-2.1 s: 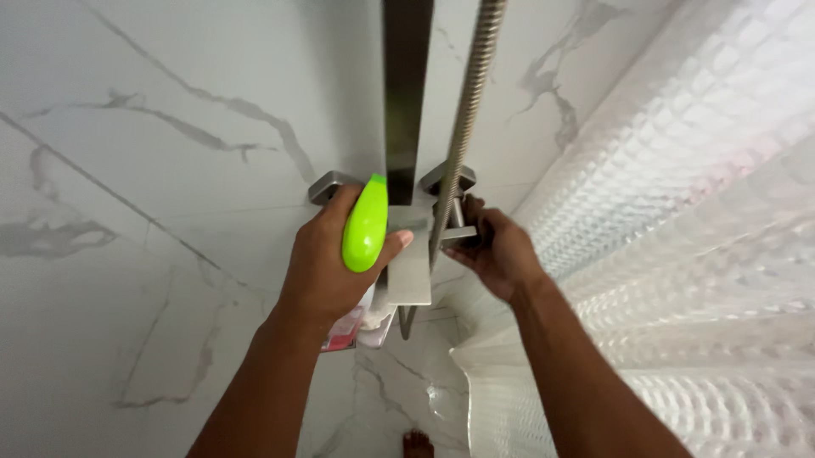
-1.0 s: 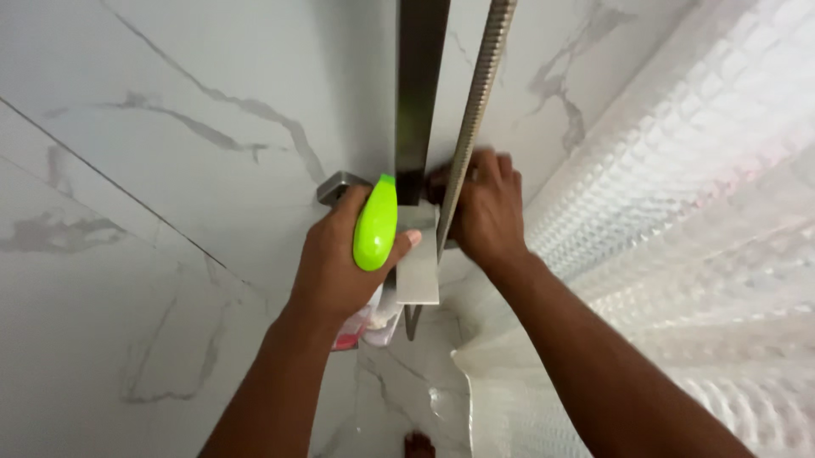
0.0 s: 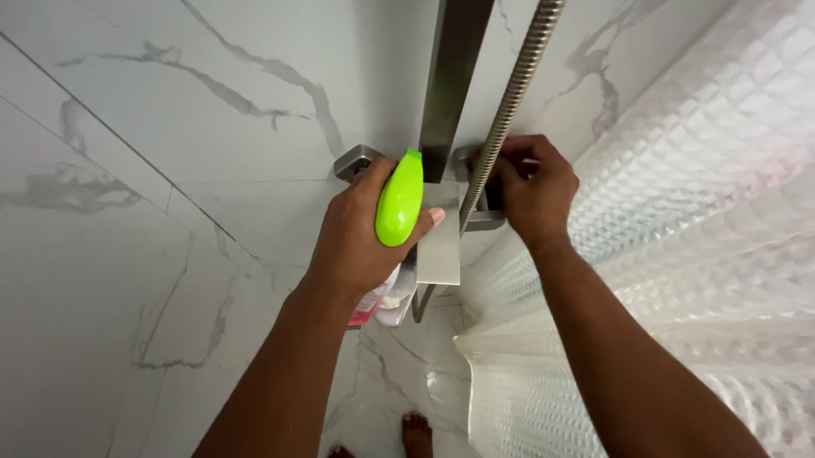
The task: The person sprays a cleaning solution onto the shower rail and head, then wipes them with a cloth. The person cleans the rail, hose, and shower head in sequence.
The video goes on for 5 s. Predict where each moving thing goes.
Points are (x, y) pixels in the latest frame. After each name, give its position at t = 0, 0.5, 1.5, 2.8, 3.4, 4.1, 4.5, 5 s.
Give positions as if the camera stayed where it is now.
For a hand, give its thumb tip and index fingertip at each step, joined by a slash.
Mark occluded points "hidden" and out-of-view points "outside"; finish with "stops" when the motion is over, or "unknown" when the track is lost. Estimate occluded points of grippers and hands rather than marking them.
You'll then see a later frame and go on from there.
brown cloth: (504, 172) (479, 210) (507, 169) (493, 152) (467, 152) (487, 160) (482, 157) (478, 146)
right hand: (497, 162)/(507, 154) (515, 166)/(465, 173) (508, 146)/(518, 149) (485, 153)/(503, 158) (466, 164)/(482, 129) (489, 150)/(500, 142) (491, 159)/(505, 140) (466, 169)/(510, 140)

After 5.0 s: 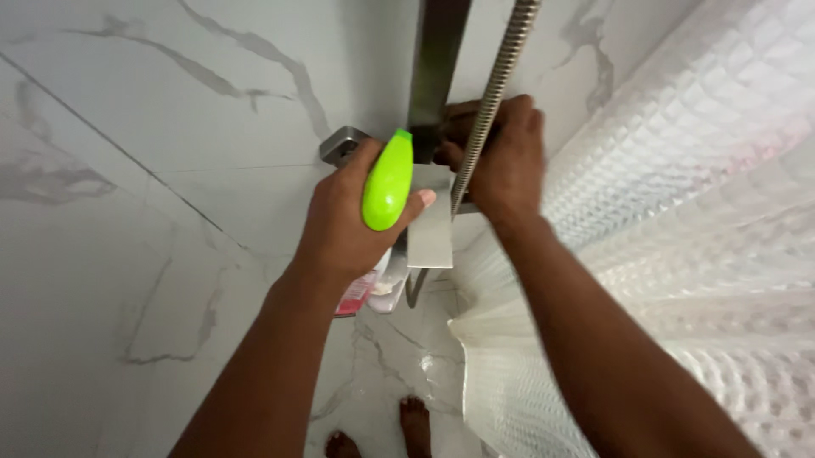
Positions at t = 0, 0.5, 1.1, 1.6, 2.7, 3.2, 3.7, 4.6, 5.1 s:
brown cloth: (463, 127) (509, 124) (458, 134) (504, 128) (506, 147) (454, 144) (467, 141) (491, 175) (494, 185)
right hand: (451, 151)/(496, 120) (505, 127)/(517, 118) (448, 154)/(477, 117) (503, 122)/(503, 132) (473, 137)/(488, 142) (468, 180)/(454, 156) (477, 162)/(483, 144) (487, 175)/(481, 167) (500, 134)/(466, 151)

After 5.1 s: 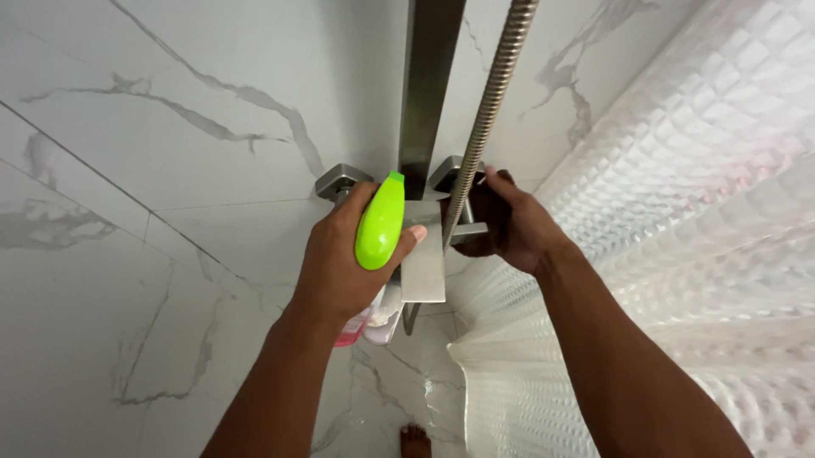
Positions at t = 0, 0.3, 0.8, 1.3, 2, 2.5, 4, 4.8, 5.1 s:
brown cloth: (484, 219) (497, 195) (448, 190) (474, 184) (482, 186) (476, 200) (468, 188) (525, 233) (462, 232)
right hand: (487, 172)/(456, 188) (493, 185)/(499, 188) (448, 194)/(439, 182) (458, 170)/(473, 163) (491, 181)/(493, 173) (474, 205)/(472, 188) (467, 229)/(458, 200) (534, 227)/(522, 214) (456, 259)/(447, 225)

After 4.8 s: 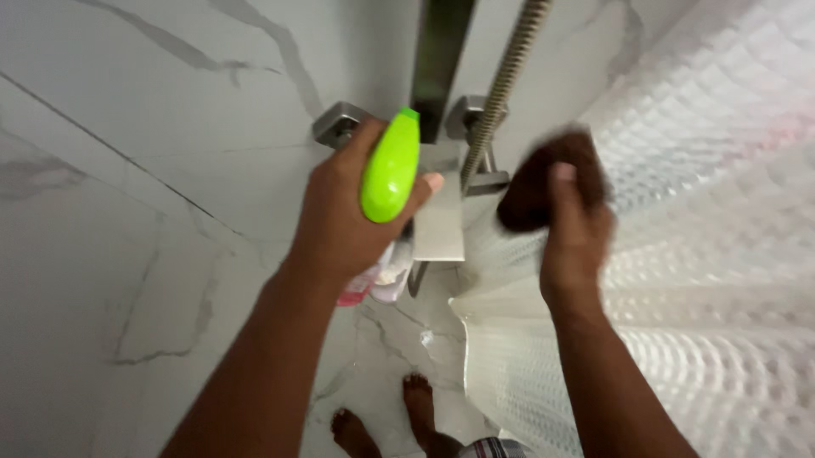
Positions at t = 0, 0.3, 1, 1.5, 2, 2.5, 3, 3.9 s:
brown cloth: (548, 182) (477, 180) (450, 303) (496, 232) (485, 204) (478, 210) (480, 206) (464, 234)
ribbed metal shower hose: (500, 89) (500, 89) (500, 89) (592, 108) (530, 76) stops
right hand: (559, 175)/(545, 160) (469, 211)/(460, 172) (468, 289)/(452, 252) (499, 229)/(504, 201) (465, 206)/(465, 184) (463, 213)/(476, 205) (463, 198)/(482, 215) (466, 213)/(473, 218)

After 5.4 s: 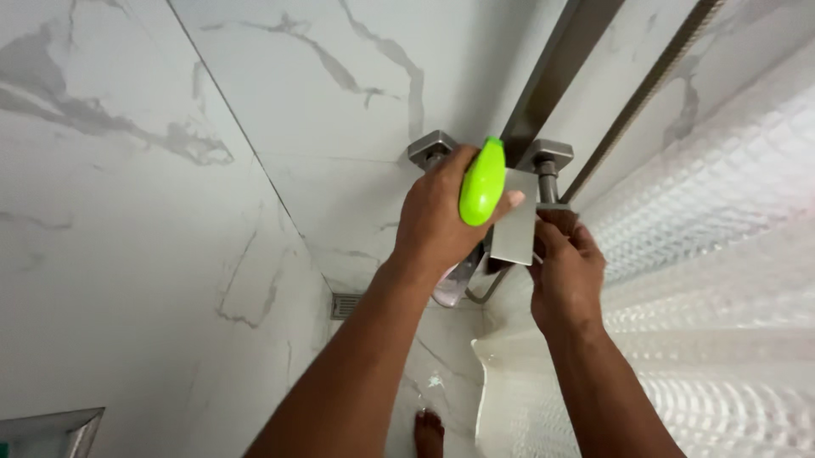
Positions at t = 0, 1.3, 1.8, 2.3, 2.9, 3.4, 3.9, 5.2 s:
spray bottle with green trigger head: (471, 216) (451, 225) (451, 220) (459, 233) (458, 219) (463, 222) (468, 221) (453, 220)
brown cloth: (550, 229) (535, 216) (518, 246) (535, 246) (517, 249) (545, 226) (521, 248) (536, 217)
left hand: (522, 196)/(485, 165) (512, 205)/(501, 147) (506, 198)/(501, 139) (513, 210)/(508, 149) (510, 196)/(510, 147) (518, 204)/(521, 139) (512, 198)/(508, 133) (507, 199)/(504, 140)
right hand: (539, 231)/(537, 217) (524, 235)/(517, 214) (511, 247)/(503, 229) (528, 242)/(526, 218) (513, 229)/(506, 219) (528, 239)/(529, 215) (511, 240)/(506, 228) (533, 238)/(531, 198)

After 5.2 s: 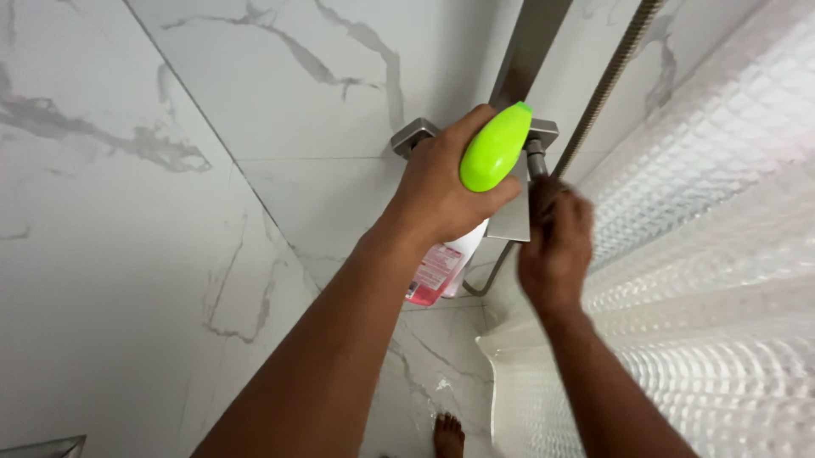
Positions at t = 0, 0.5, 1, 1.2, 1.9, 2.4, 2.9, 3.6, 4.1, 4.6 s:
spray bottle with green trigger head: (465, 206) (468, 210) (470, 204) (467, 201) (440, 225) (419, 248) (411, 249) (432, 232) (433, 228) (433, 226)
brown cloth: (545, 198) (550, 186) (567, 202) (562, 203) (505, 190) (506, 126) (475, 126) (479, 153) (488, 167) (490, 177)
left hand: (519, 178)/(509, 120) (521, 185)/(508, 125) (520, 179)/(507, 120) (521, 175)/(506, 117) (483, 199)/(464, 162) (452, 225)/(433, 175) (447, 222)/(421, 181) (469, 204)/(436, 137) (476, 188)/(447, 128) (479, 187)/(460, 138)
right hand: (544, 220)/(538, 180) (551, 200)/(547, 176) (559, 196)/(564, 184) (541, 201)/(549, 199) (533, 211)/(506, 176) (494, 198)/(500, 190) (483, 167)/(494, 166) (493, 161)/(487, 168) (481, 175)/(511, 175) (492, 170)/(519, 168)

